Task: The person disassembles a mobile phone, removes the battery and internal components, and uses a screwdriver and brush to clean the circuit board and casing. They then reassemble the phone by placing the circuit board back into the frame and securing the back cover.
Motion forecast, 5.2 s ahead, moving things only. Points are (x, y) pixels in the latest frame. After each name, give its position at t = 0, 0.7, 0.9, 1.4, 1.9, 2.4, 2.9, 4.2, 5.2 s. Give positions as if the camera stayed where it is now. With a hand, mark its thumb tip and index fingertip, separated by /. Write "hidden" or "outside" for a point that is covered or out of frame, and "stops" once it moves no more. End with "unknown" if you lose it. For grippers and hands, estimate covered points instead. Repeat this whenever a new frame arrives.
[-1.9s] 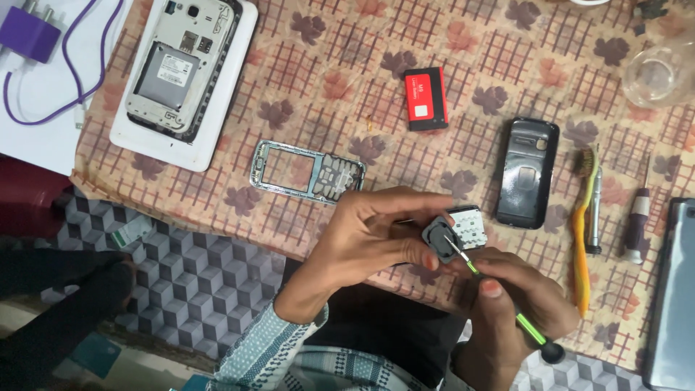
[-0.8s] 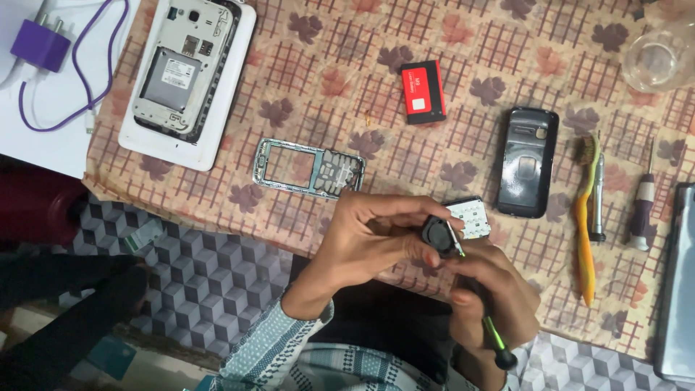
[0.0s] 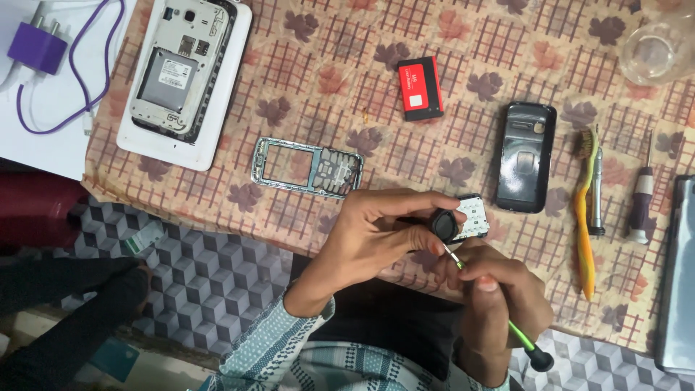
green and black screwdriver: (497, 306) (498, 309) (500, 317) (455, 299) (520, 279) (524, 286) (504, 342) (408, 343) (547, 302)
small black speaker module: (443, 225) (443, 233) (443, 235) (439, 229) (440, 237) (413, 216) (331, 256) (369, 256) (414, 227)
left hand: (437, 239)/(453, 203) (437, 251)/(459, 211) (437, 251)/(459, 218) (426, 226)/(430, 213) (426, 231)/(445, 216) (407, 193)/(430, 195) (325, 240)/(332, 249) (360, 237)/(389, 226) (419, 253)/(447, 182)
right hand: (486, 275)/(470, 265) (493, 289)/(472, 285) (485, 281)/(470, 277) (428, 269)/(429, 271) (458, 261)/(498, 243) (486, 242)/(497, 252) (518, 366)/(493, 311) (389, 341)/(378, 329) (498, 251)/(513, 245)

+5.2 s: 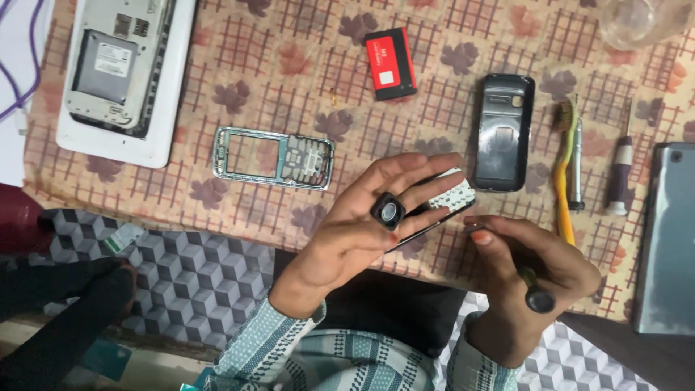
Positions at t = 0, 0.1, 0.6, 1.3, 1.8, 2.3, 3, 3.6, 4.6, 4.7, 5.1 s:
green and black screwdriver: (529, 278) (532, 278) (466, 272) (480, 269) (518, 281) (591, 295) (577, 294) (564, 249) (397, 228) (401, 237) (459, 251)
small black speaker module: (388, 211) (391, 219) (409, 233) (416, 232) (448, 231) (574, 238) (548, 242) (503, 220) (332, 247) (327, 252) (328, 251)
phone circuit board with screen: (439, 202) (439, 202) (439, 202) (439, 202) (439, 202) (430, 225) (411, 196) (408, 217) (294, 132) (293, 139) (328, 164)
left hand: (394, 239)/(420, 160) (399, 242)/(420, 178) (408, 270)/(457, 223) (423, 245)/(447, 193) (440, 237)/(430, 208) (409, 243)/(422, 191) (398, 231)/(413, 176) (393, 250)/(399, 191) (233, 166)/(323, 154) (229, 170)/(321, 157) (258, 230)/(324, 165)
right hand: (479, 229)/(493, 222) (481, 231)/(496, 221) (432, 242)/(432, 220) (430, 243)/(457, 216) (471, 238)/(515, 249) (573, 247)/(582, 251) (545, 243)/(570, 231) (517, 228)/(521, 209) (390, 224)/(360, 162) (386, 230)/(360, 162) (433, 227)/(447, 180)

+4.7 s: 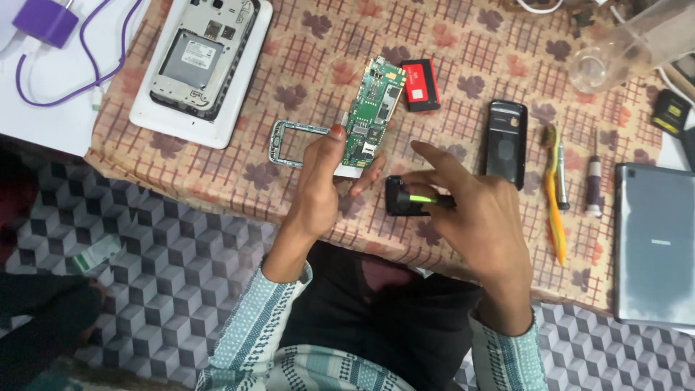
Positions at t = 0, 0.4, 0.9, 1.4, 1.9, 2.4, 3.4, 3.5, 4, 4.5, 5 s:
green and black screwdriver: (443, 201) (488, 211) (514, 216) (514, 212) (495, 210) (523, 215) (540, 212) (541, 212) (535, 222) (509, 258) (500, 234)
phone circuit board with screen: (370, 117) (401, 132) (441, 184) (446, 184) (453, 172) (457, 190) (477, 180) (475, 183) (470, 188) (455, 177) (462, 184)
black phone middle frame: (425, 198) (425, 198) (433, 194) (437, 191) (441, 180) (450, 194) (467, 183) (467, 185) (464, 189) (447, 186) (452, 193)
left hand: (331, 127)/(388, 133) (364, 163)/(391, 139) (435, 213)/(435, 157) (438, 212)/(439, 174) (436, 202)/(446, 160) (441, 160)/(442, 163) (450, 184)/(457, 146) (445, 182)/(455, 146) (430, 162)/(444, 158) (438, 185)/(446, 125) (443, 206)/(464, 127)
right hand: (428, 199)/(418, 139) (467, 195)/(481, 157) (475, 205)/(496, 174) (479, 198)/(495, 174) (457, 212)/(480, 177) (493, 201)/(506, 177) (508, 197)/(520, 171) (506, 193)/(515, 177) (499, 208)/(503, 197) (477, 221)/(486, 210) (455, 231)/(482, 183)

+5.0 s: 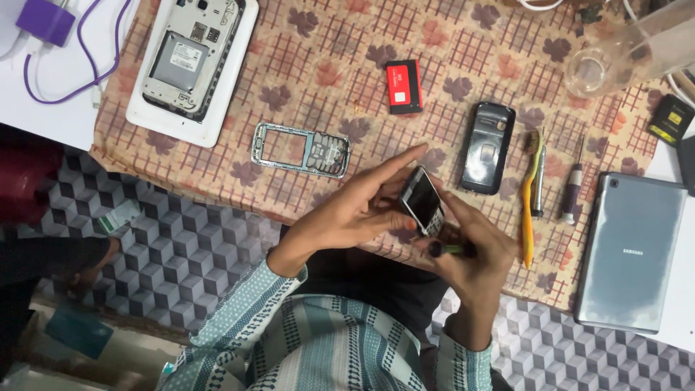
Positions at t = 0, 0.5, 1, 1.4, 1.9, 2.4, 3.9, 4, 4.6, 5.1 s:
green and black screwdriver: (458, 249) (476, 244) (527, 242) (523, 243) (455, 245) (439, 243) (479, 232) (478, 235) (478, 227) (488, 224)
phone circuit board with screen: (424, 203) (433, 205) (482, 211) (478, 213) (443, 198) (424, 197) (421, 197) (419, 195) (426, 192) (435, 195)
black phone middle frame: (419, 206) (417, 201) (423, 216) (419, 209) (419, 193) (420, 201) (423, 194) (422, 193) (431, 190) (438, 191)
left hand: (407, 221)/(427, 150) (413, 228)/(431, 163) (402, 198)/(423, 153) (407, 191)/(420, 160) (407, 177)/(416, 150) (409, 185)/(419, 155) (416, 186)/(414, 165) (415, 185)/(415, 165) (421, 191)/(411, 164) (419, 194)/(404, 129)
right hand: (418, 243)/(448, 199) (435, 232)/(452, 203) (500, 227)/(495, 202) (492, 225)/(488, 208) (421, 207)/(457, 191) (412, 225)/(433, 197) (452, 210)/(457, 189) (450, 211)/(454, 194) (446, 208)/(465, 177) (465, 201)/(497, 165)

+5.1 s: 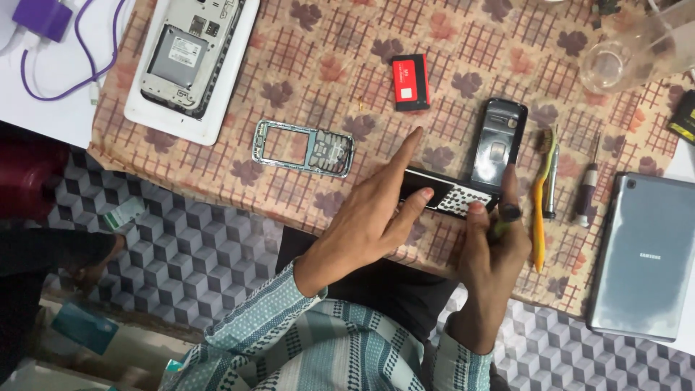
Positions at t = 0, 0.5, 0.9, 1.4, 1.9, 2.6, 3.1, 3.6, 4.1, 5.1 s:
green and black screwdriver: (500, 228) (482, 231) (470, 237) (453, 239) (453, 222) (518, 264) (475, 282) (506, 253) (518, 238) (464, 205)
phone circuit board with screen: (445, 197) (427, 195) (423, 199) (423, 200) (423, 199) (427, 205) (427, 205) (427, 205) (427, 205) (428, 178)
black phone middle frame: (448, 193) (429, 195) (423, 203) (423, 202) (423, 202) (425, 205) (425, 205) (425, 205) (425, 205) (426, 179)
silver phone front cover: (303, 149) (303, 149) (303, 149) (303, 149) (303, 149) (315, 145) (415, 243) (443, 216) (390, 192) (361, 216)
rubber phone keypad: (331, 153) (331, 153) (331, 153) (331, 153) (331, 153) (338, 148) (400, 183) (468, 221) hidden hidden
left hand: (429, 196)/(416, 129) (403, 209)/(401, 153) (399, 201)/(412, 153) (395, 211)/(395, 181) (401, 209)/(403, 175) (339, 176)/(330, 134) (400, 258)/(415, 237) (435, 216)/(439, 205) (387, 206)/(409, 195) (335, 242)/(356, 224)
right hand: (476, 203)/(510, 167) (445, 218)/(478, 188) (431, 226)/(457, 193) (430, 226)/(442, 200) (418, 217)/(435, 193) (495, 227)/(489, 227) (441, 266)/(453, 248) (465, 248)/(479, 216) (507, 232)/(517, 217) (432, 197)/(453, 166)

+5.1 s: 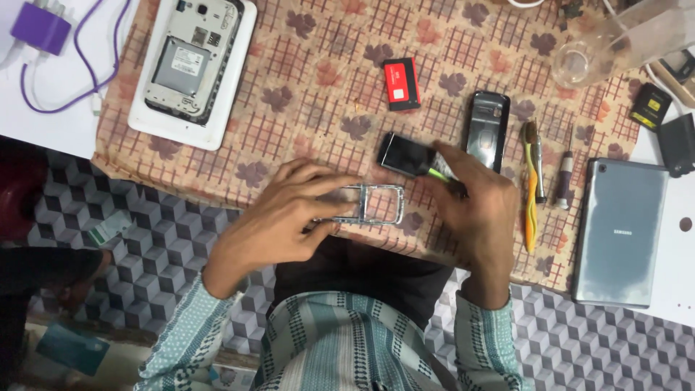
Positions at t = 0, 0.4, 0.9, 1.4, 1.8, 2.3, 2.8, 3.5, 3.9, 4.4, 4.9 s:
green and black screwdriver: (454, 185) (507, 204) (508, 209) (446, 202) (459, 199) (471, 208) (472, 204) (484, 180) (478, 179) (482, 209) (473, 204)
phone circuit board with screen: (419, 161) (424, 146) (424, 146) (424, 146) (424, 146) (424, 146) (424, 146) (436, 148) (435, 148) (415, 192) (409, 190)
silver phone front cover: (356, 203) (384, 195) (389, 189) (387, 190) (395, 186) (403, 185) (410, 185) (412, 202) stops
rubber phone keypad: hidden (472, 187) (468, 198) (411, 198) (413, 193) (420, 191) (426, 190) (424, 196) (424, 196) hidden hidden
left hand: (333, 231)/(352, 211) (352, 215)/(375, 203) (396, 217)/(397, 182) (397, 219)/(407, 171) (402, 217)/(407, 192) (401, 213)/(402, 196) (398, 215)/(407, 199) (401, 166)/(406, 126) (412, 154)/(422, 139) (387, 179)/(388, 166) (379, 214)/(383, 171)
right hand: (423, 180)/(441, 148) (481, 191)/(510, 169) (483, 200)/(485, 186) (424, 189)/(435, 182) (430, 188)/(442, 188) (440, 203)/(450, 184) (446, 198)/(453, 180) (450, 176)/(470, 147) (451, 185)/(464, 143) (445, 199)/(453, 187) (439, 199)/(454, 188)

